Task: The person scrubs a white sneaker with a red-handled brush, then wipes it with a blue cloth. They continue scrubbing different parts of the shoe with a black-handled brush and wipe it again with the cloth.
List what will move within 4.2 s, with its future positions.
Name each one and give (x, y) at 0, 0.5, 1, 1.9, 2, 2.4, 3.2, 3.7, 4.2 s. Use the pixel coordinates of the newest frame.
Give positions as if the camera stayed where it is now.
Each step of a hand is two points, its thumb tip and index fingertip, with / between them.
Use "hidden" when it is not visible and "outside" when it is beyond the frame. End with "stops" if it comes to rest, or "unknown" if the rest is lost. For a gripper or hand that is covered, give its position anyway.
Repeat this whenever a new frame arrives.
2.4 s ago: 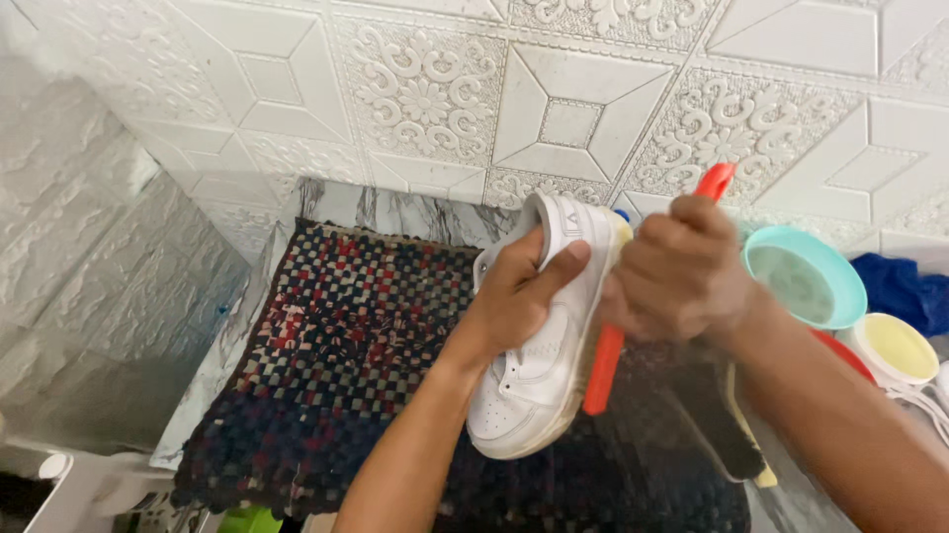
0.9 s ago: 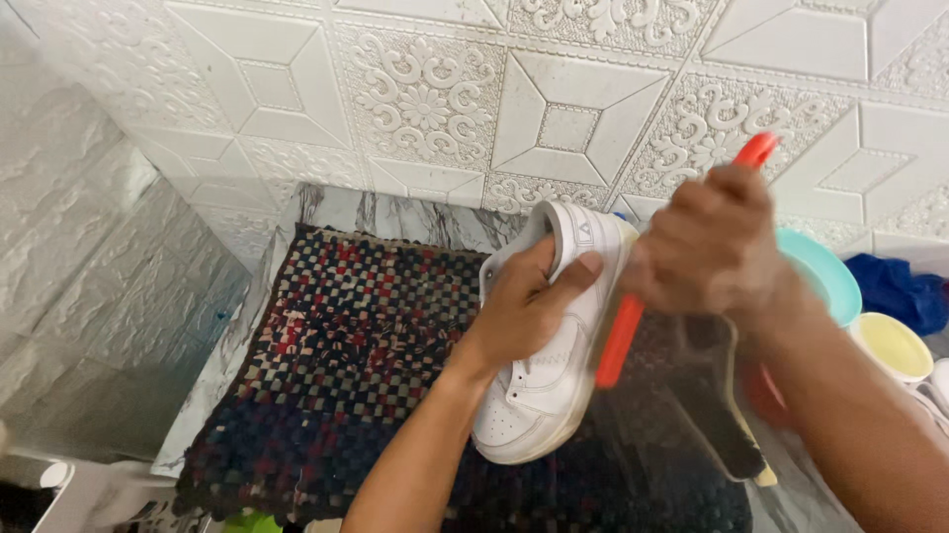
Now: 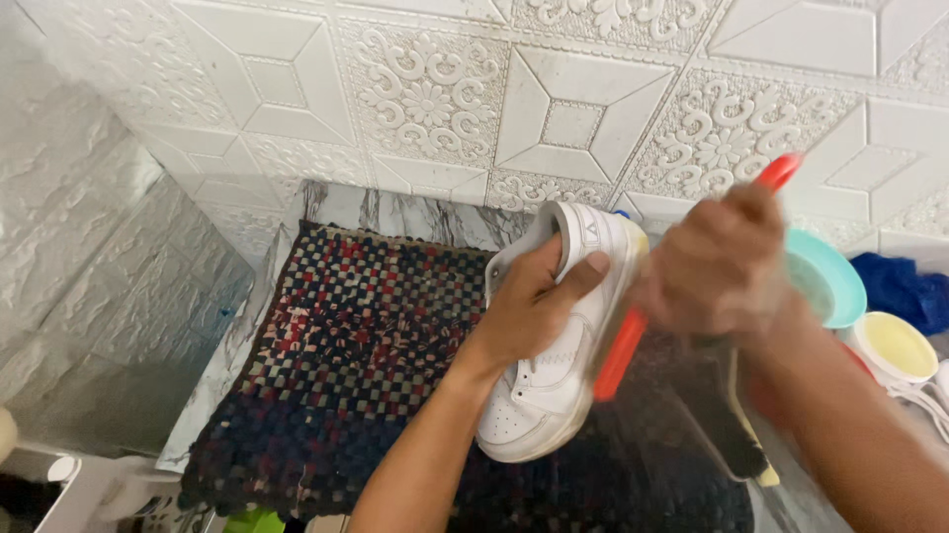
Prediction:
white sneaker: (558, 335) (556, 336) (543, 331) (542, 328) (534, 328) (536, 327) (533, 325) (552, 338) (553, 337)
red-handled brush: (682, 275) (665, 296) (787, 191) (622, 318) (599, 388) (602, 364) (618, 291) (650, 264) (678, 293)
left hand: (601, 264)/(615, 260) (603, 260)/(617, 262) (571, 259)/(587, 240) (576, 250)/(590, 223) (561, 245)/(570, 219) (567, 249)/(577, 218) (566, 251)/(577, 218) (602, 278)/(606, 253) (604, 279)/(583, 288)
right hand: (646, 269)/(676, 288) (623, 290)/(661, 311) (783, 145)/(792, 207) (618, 346)/(631, 273) (592, 420)/(606, 348) (597, 399)/(615, 328) (615, 316)/(635, 237) (653, 294)/(649, 210) (690, 310)/(650, 243)

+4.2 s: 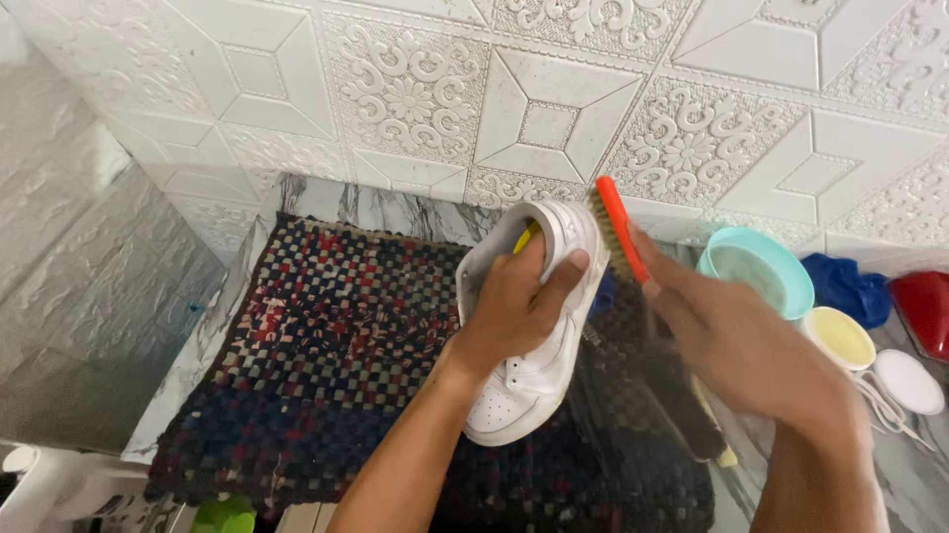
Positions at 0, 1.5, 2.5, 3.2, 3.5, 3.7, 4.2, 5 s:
white sneaker: (532, 323) (496, 295) (508, 308) stops
red-handled brush: (648, 281) (803, 391) (610, 297) (599, 287) (602, 283) (577, 320) (570, 339) (573, 319)
left hand: (580, 266)/(560, 276) (497, 218)/(500, 193) (533, 226)/(535, 218) (548, 230)/(552, 228) (545, 229)/(547, 228) (545, 230)/(548, 227) (536, 228)/(541, 225) (532, 226)/(538, 224)
right hand: (658, 295)/(623, 235) (814, 430)/(834, 453) (573, 275)/(606, 316) (586, 269)/(613, 300) (590, 266)/(618, 299) (555, 308)/(592, 337) (551, 331)/(577, 359) (551, 309)/(582, 336)

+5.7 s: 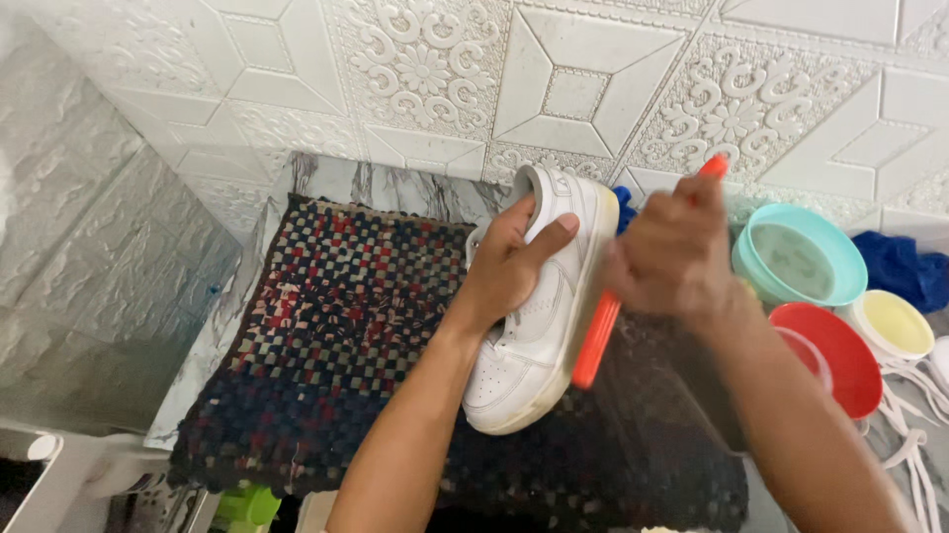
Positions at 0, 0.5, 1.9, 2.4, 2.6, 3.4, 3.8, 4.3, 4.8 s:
white sneaker: (543, 302) (520, 297) (487, 298) (486, 286) (490, 301) (472, 251) (477, 203) (511, 227) (606, 211)
red-handled brush: (635, 272) (709, 234) (666, 336) stops
blue cloth: (623, 212) (623, 212) (478, 174) (500, 434) (610, 235) (628, 400) (537, 286) (524, 340) (432, 304)
small black brush: hidden hidden hidden (634, 377) (634, 377) (634, 377) (634, 377) (634, 377) (644, 352)
left hand: (583, 223)/(585, 220) (536, 214)/(547, 191) (480, 206)/(485, 178) (475, 203)/(484, 171) (488, 212)/(501, 180) (438, 195)/(428, 148) (549, 254)/(499, 189) (558, 292)/(512, 213) (606, 267)/(627, 248)
right hand: (615, 244)/(642, 274) (709, 208)/(711, 247) (499, 169)/(509, 142) (526, 484)/(493, 425) (649, 193)/(683, 128) (667, 304)/(650, 288) (550, 267)/(574, 189) (516, 277)/(513, 269) (624, 350)/(634, 358)

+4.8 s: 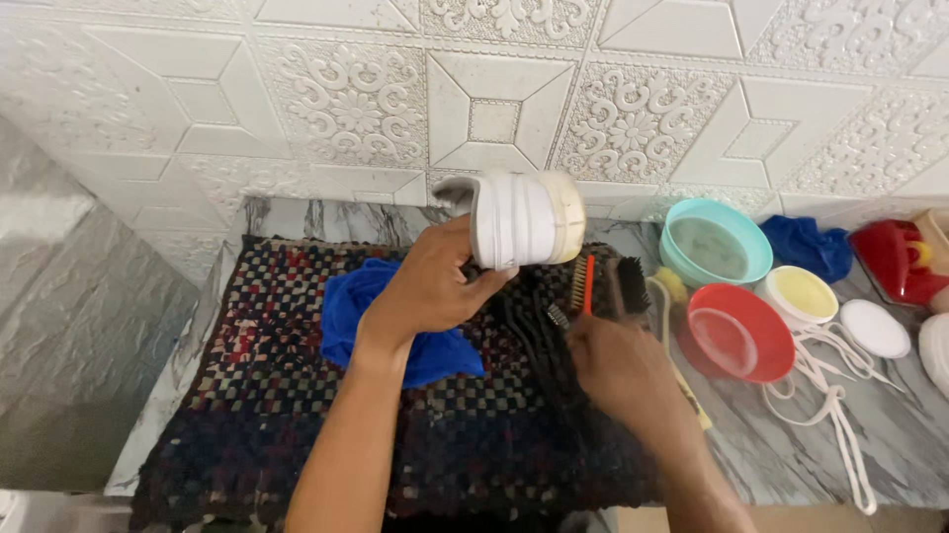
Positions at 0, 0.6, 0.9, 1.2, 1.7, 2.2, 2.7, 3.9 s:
white sneaker: (512, 219) (529, 237) (518, 241) (525, 232) (540, 227) (528, 219) (526, 224) (523, 228)
small black brush: (578, 343) (756, 333) (769, 352) (782, 310) (679, 252) (642, 223) (661, 254) (679, 249)
left hand: (518, 267)/(535, 248) (526, 282)/(524, 236) (536, 261)/(507, 238) (538, 218)/(512, 240) (577, 184)/(538, 210) (541, 153)/(517, 195) (546, 164)/(520, 200) (544, 171)/(519, 205)
right hand: (566, 346)/(579, 353) (774, 361)/(767, 353) (775, 373)/(767, 371) (791, 348)/(794, 334) (701, 229)/(717, 288) (662, 185)/(656, 264) (657, 233)/(654, 284) (689, 217)/(675, 269)

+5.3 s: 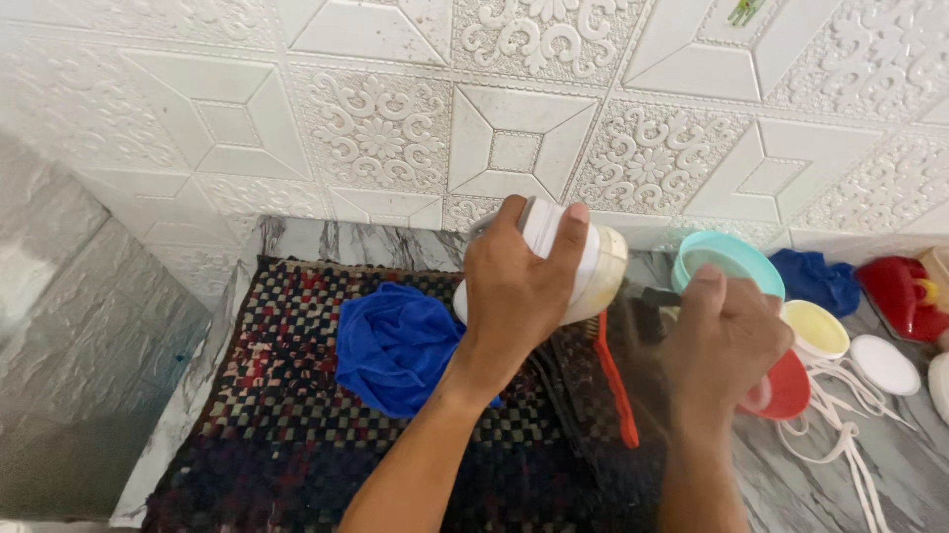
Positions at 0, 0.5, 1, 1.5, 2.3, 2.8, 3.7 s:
white sneaker: (556, 264) (540, 262) (550, 270) (564, 270) (523, 268) (540, 276) (521, 264)
small black brush: (697, 306) (649, 285) (685, 279) (726, 295) (685, 298) (681, 310) (666, 290)
left hand: (587, 216)/(551, 240) (551, 208)/(536, 246) (562, 225)/(539, 261) (616, 278)/(568, 293) (592, 273)/(554, 288) (600, 284)/(566, 283) (590, 270)/(561, 290)
right hand: (700, 283)/(688, 321) (645, 266)/(637, 313) (693, 259)/(665, 307) (738, 260)/(742, 325) (655, 297)/(706, 325) (658, 304)/(672, 336) (655, 265)/(670, 317)

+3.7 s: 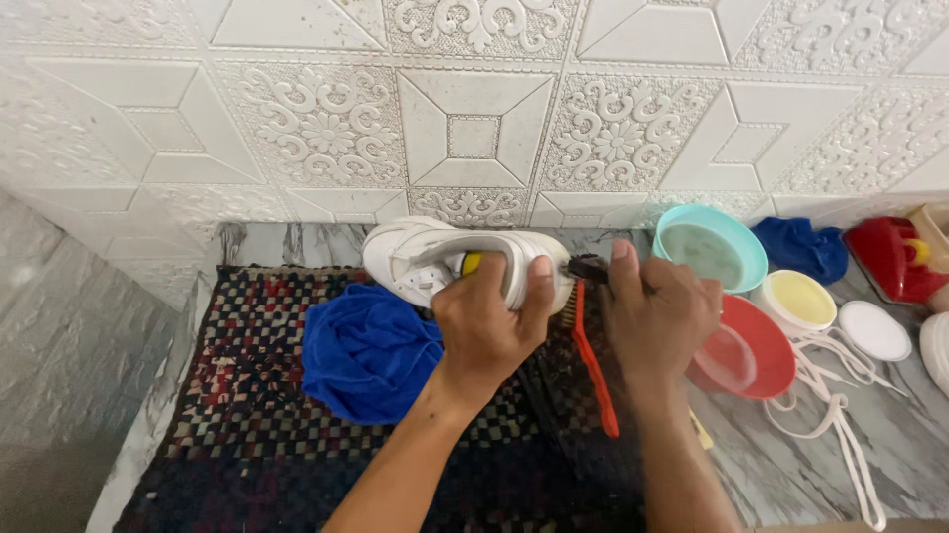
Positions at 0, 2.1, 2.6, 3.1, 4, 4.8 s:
white sneaker: (466, 266) (483, 355) (466, 359) (461, 355) (463, 346) (469, 344)
black brush with red grip: hidden hidden hidden hidden (760, 336) (620, 341)
left hand: (537, 268)/(511, 290) (506, 387)/(493, 399) (497, 400)/(489, 387) (479, 414)/(478, 413) (497, 392)/(464, 397) (517, 378)/(487, 406)

